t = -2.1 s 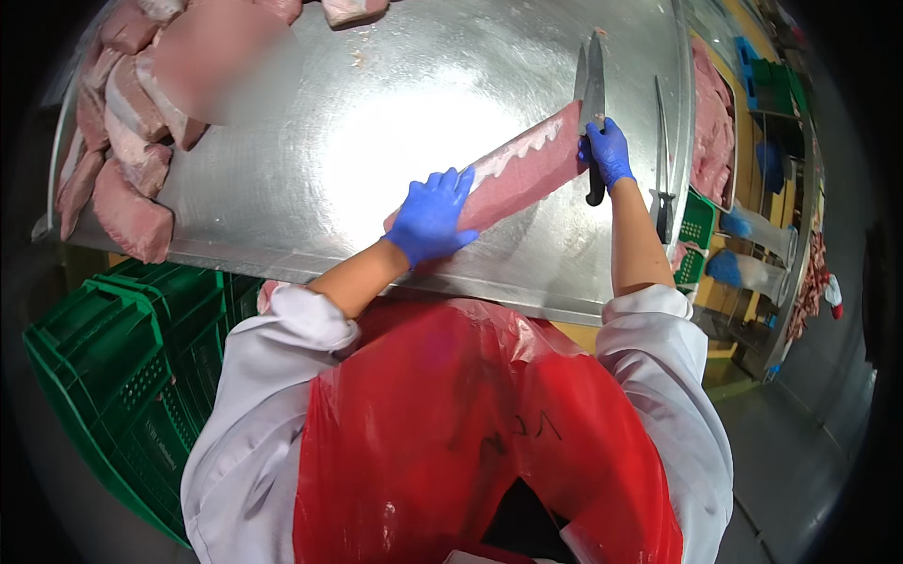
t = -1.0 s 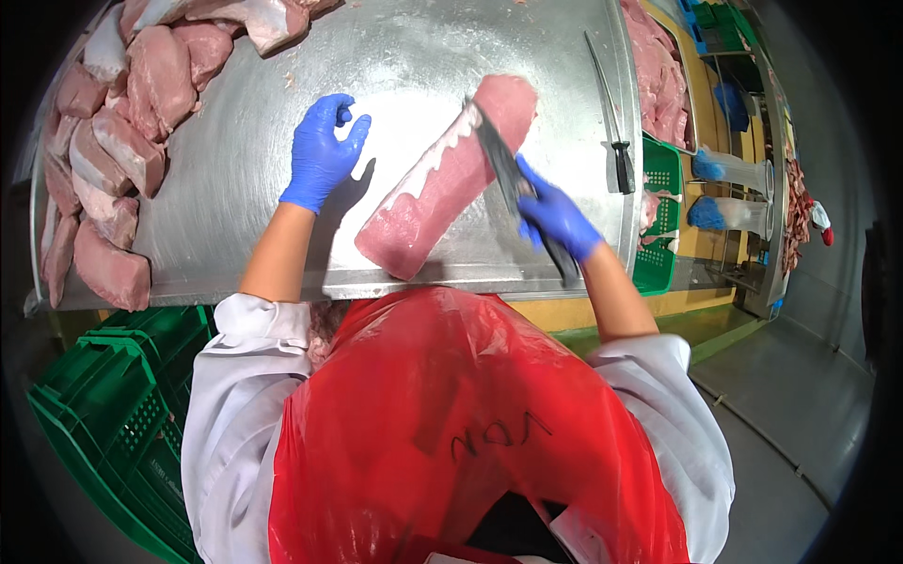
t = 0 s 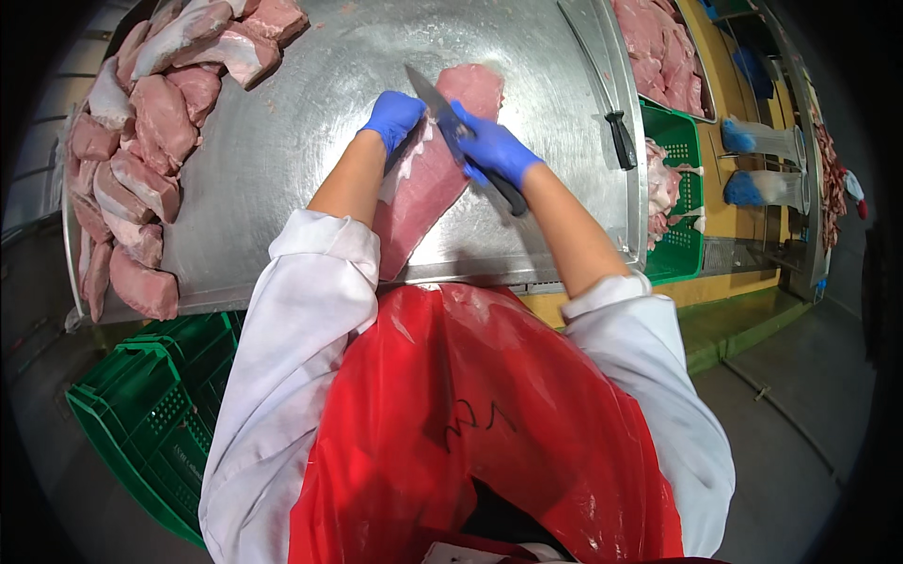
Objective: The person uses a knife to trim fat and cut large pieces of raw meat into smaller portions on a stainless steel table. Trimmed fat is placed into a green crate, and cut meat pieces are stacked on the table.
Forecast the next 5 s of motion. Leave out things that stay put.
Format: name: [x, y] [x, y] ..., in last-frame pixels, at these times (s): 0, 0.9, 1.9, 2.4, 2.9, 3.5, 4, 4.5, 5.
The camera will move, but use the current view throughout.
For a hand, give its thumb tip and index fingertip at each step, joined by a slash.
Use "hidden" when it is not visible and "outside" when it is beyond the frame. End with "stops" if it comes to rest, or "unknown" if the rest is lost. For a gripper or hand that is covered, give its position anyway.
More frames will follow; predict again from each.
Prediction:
black-handled butcher knife: [461, 138] [466, 229] [465, 181] [482, 230] [588, 243] [616, 256] [574, 207] [515, 208] [513, 222]
pork loin with jagged fat edge: [433, 166] [428, 173] [414, 182] [446, 143] [510, 143] [585, 96] hidden hidden hidden
cut half of pork loin: hidden hidden hidden [386, 178] outside hidden hidden hidden hidden
long fat-covered pork loin: [164, 121] [164, 121] [164, 121] [164, 121] [164, 121] [164, 121] [164, 121] [168, 111] [271, 174]
left hand: [423, 111]/[420, 120] [440, 82]/[436, 92] [280, 362]/[262, 355] [391, 191]/[359, 160] outside [548, 51]/[547, 44] [232, 116]/[198, 122] [195, 121]/[187, 129] [291, 192]/[274, 165]
right hand: [462, 144]/[456, 107] [476, 237]/[457, 191] [477, 204]/[458, 153] [504, 250]/[480, 205] [587, 278]/[602, 231] [607, 287]/[629, 251] [572, 241]/[587, 197] [521, 248]/[534, 199] [513, 259]/[532, 212]

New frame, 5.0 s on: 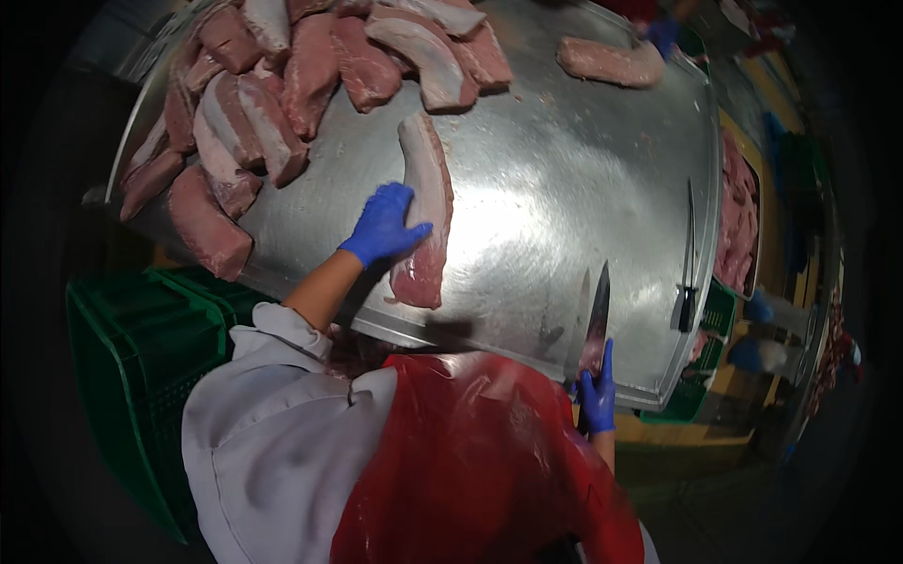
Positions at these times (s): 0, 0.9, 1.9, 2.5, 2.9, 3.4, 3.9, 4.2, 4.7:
black-handled butcher knife: [594, 345] [581, 213] [568, 249] [553, 398] [569, 270] [551, 212] [570, 229] [531, 309] [506, 379]
long fat-covered pork loin: [426, 211] [533, 255] [530, 246] [509, 230] [493, 225] [504, 235] [520, 225] [520, 224] [507, 186]
left hand: [432, 237]/[421, 200] [540, 228]/[556, 196] [542, 217]/[548, 182] [544, 204]/[533, 163] [506, 189]/[498, 157] [516, 199]/[507, 164] [531, 212]/[529, 174] [516, 239]/[521, 208] [509, 194]/[505, 168]
right hand: [583, 374]/[610, 343] [578, 216]/[594, 189] [570, 250]/[575, 211] [553, 412]/[569, 373] [561, 282]/[588, 250] [548, 221]/[567, 186] [570, 238]/[582, 204] [527, 306]/[540, 269] [506, 390]/[519, 350]

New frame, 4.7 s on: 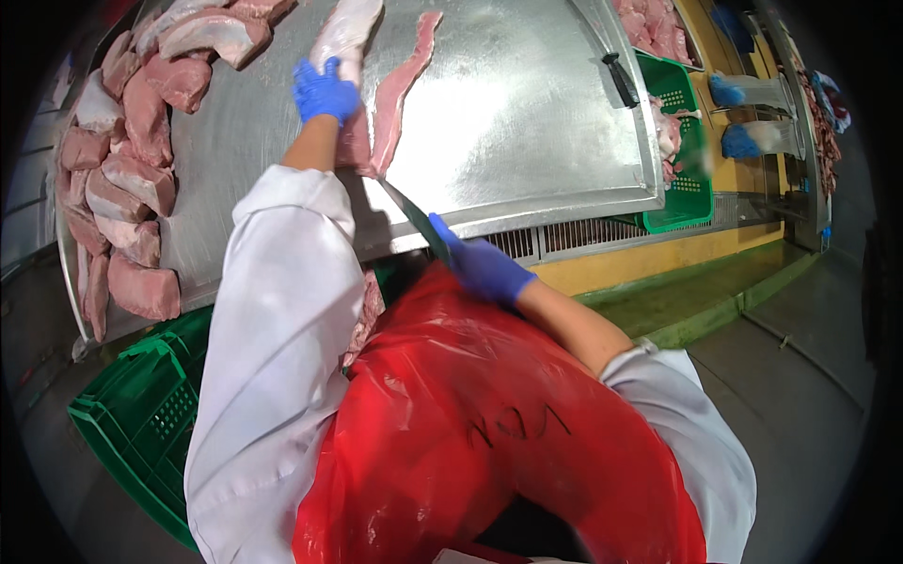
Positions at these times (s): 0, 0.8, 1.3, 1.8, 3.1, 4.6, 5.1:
black-handled butcher knife: [444, 250] [591, 172] [635, 171] [626, 157] [495, 74] [499, 111] [455, 100]
long fat-covered pork loin: [344, 73] [312, 78] [409, 52] [419, 86] [426, 83] [427, 87] [415, 87]
left hand: [346, 78]/[331, 60] [278, 181]/[248, 165] [404, 73]/[392, 33] [486, 56]/[473, 49] [462, 36]/[454, 40] [432, 54]/[431, 44] [428, 42]/[433, 31]
right hand: [454, 262]/[439, 211] [596, 191]/[593, 142] [638, 194]/[644, 149] [626, 165]/[633, 126] [502, 84]/[482, 48] [503, 112]/[478, 76] [459, 102]/[432, 62]

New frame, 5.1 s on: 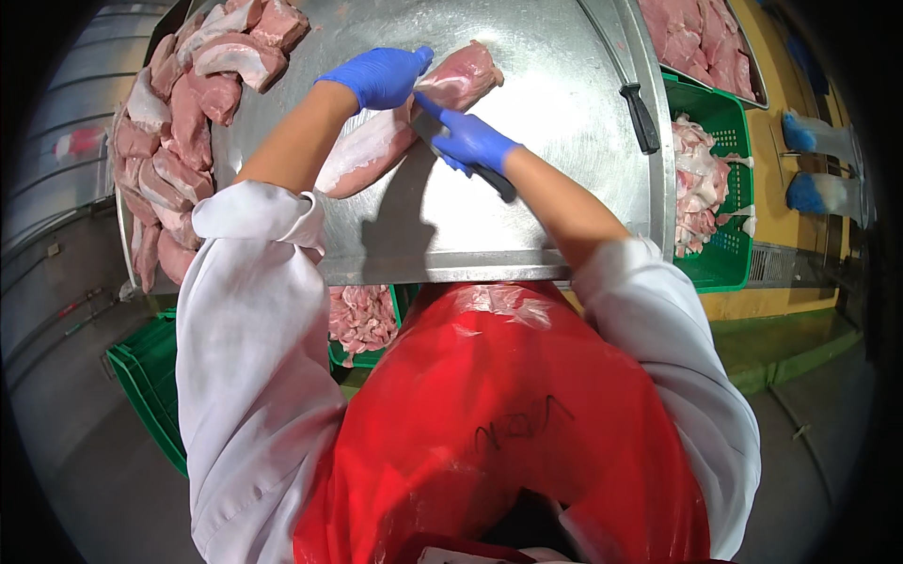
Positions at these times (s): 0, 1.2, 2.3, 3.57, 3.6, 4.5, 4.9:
black-handled butcher knife: [440, 138] [367, 165] [419, 127] [447, 123] [436, 121] [429, 186] [432, 221]
long fat-covered pork loin: [402, 124] [398, 123] [398, 123] [418, 175] [418, 175] [402, 175] [385, 185]
wide sheet of fat: [378, 134] [306, 138] [717, 129] hidden hidden hidden hidden
pink fatty trimming: hidden hidden hidden hidden hidden [385, 154] [356, 169]
left hand: [406, 81]/[416, 65] [283, 90]/[285, 78] outside [413, 130]/[412, 135] [414, 131]/[413, 135] [375, 119]/[382, 120] [339, 134]/[349, 129]
right hand: [443, 141]/[420, 97] [364, 172]/[356, 130] [411, 132]/[402, 88] [453, 141]/[453, 89] [441, 136]/[436, 87] [434, 202]/[419, 149] [436, 222]/[409, 177]

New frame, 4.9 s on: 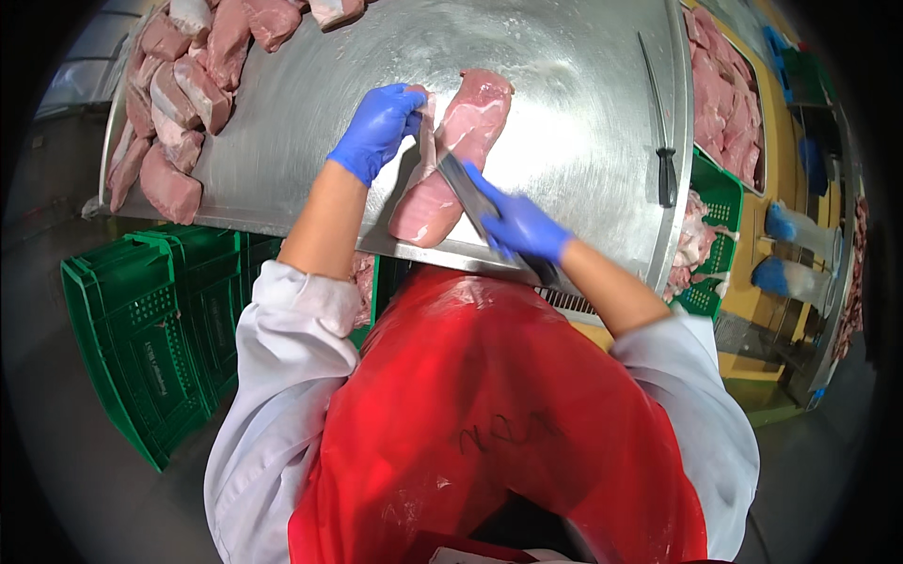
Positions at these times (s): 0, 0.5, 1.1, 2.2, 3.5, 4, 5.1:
black-handled butcher knife: [480, 209] [482, 238] [442, 171] [445, 152] [491, 99] [514, 122] [492, 202]
long fat-covered pork loin: [453, 159] [453, 159] [453, 159] [445, 155] [437, 162] [460, 150] [430, 158]
pink fatty trimming: [426, 134] [410, 142] [212, 289] hidden hidden hidden hidden
small fatty trimming: hidden hidden hidden [414, 130] [298, 257] hidden hidden
small pink meat trimming: hidden hidden hidden hidden hidden [480, 97] [443, 103]
left hand: [425, 95]/[433, 95] [407, 132]/[417, 129] [157, 330]/[159, 304] [419, 130]/[414, 137] [299, 269]/[289, 244] [474, 108]/[464, 105] [452, 94]/[435, 101]
right hand: [483, 210]/[472, 161] [482, 239]/[457, 190] [443, 183]/[424, 140] [445, 161]/[449, 121] [490, 103]/[488, 63] [515, 139]/[523, 94] [497, 211]/[481, 164]

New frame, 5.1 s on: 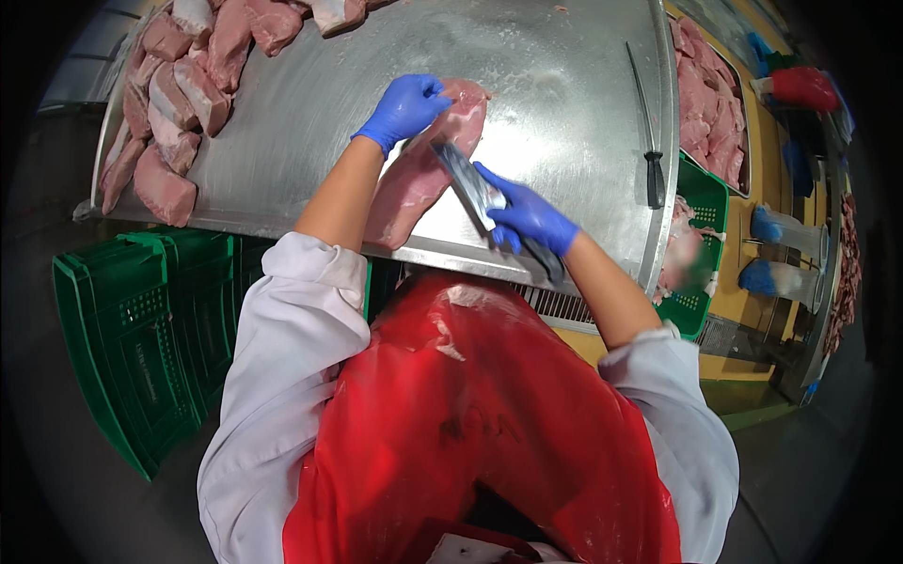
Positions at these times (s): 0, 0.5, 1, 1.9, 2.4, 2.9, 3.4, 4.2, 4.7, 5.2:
black-handled butcher knife: [487, 204] [379, 234] [438, 146] [613, 270] [613, 238] [556, 225] [497, 184] [546, 204] [519, 125] [541, 107]
long fat-covered pork loin: [427, 162] [411, 165] [425, 162] [449, 134] hidden hidden hidden hidden hidden hidden
small pink meat trimming: [440, 110] [286, 171] hidden hidden hidden hidden hidden hidden hidden hidden
thick pork loin: [164, 186] [164, 186] [164, 186] [164, 186] [164, 186] [166, 169] [176, 165] [229, 216] [450, 150] [493, 133]
left hand: [449, 101]/[432, 108] [278, 161]/[280, 166] [413, 205]/[401, 167] [467, 135]/[429, 90] [698, 33]/[667, 2] [193, 166]/[167, 199] [191, 167]/[203, 164] [263, 262]/[246, 270] [445, 212]/[431, 160] [471, 168]/[473, 105]
right hand: [493, 213]/[476, 168] [396, 245]/[369, 209] [446, 161]/[436, 121] [602, 298]/[630, 264] [607, 266]/[628, 230] [556, 258]/[573, 216] [509, 219]/[519, 170] [554, 235]/[560, 191] [505, 135]/[534, 109] [533, 111]/[555, 87]

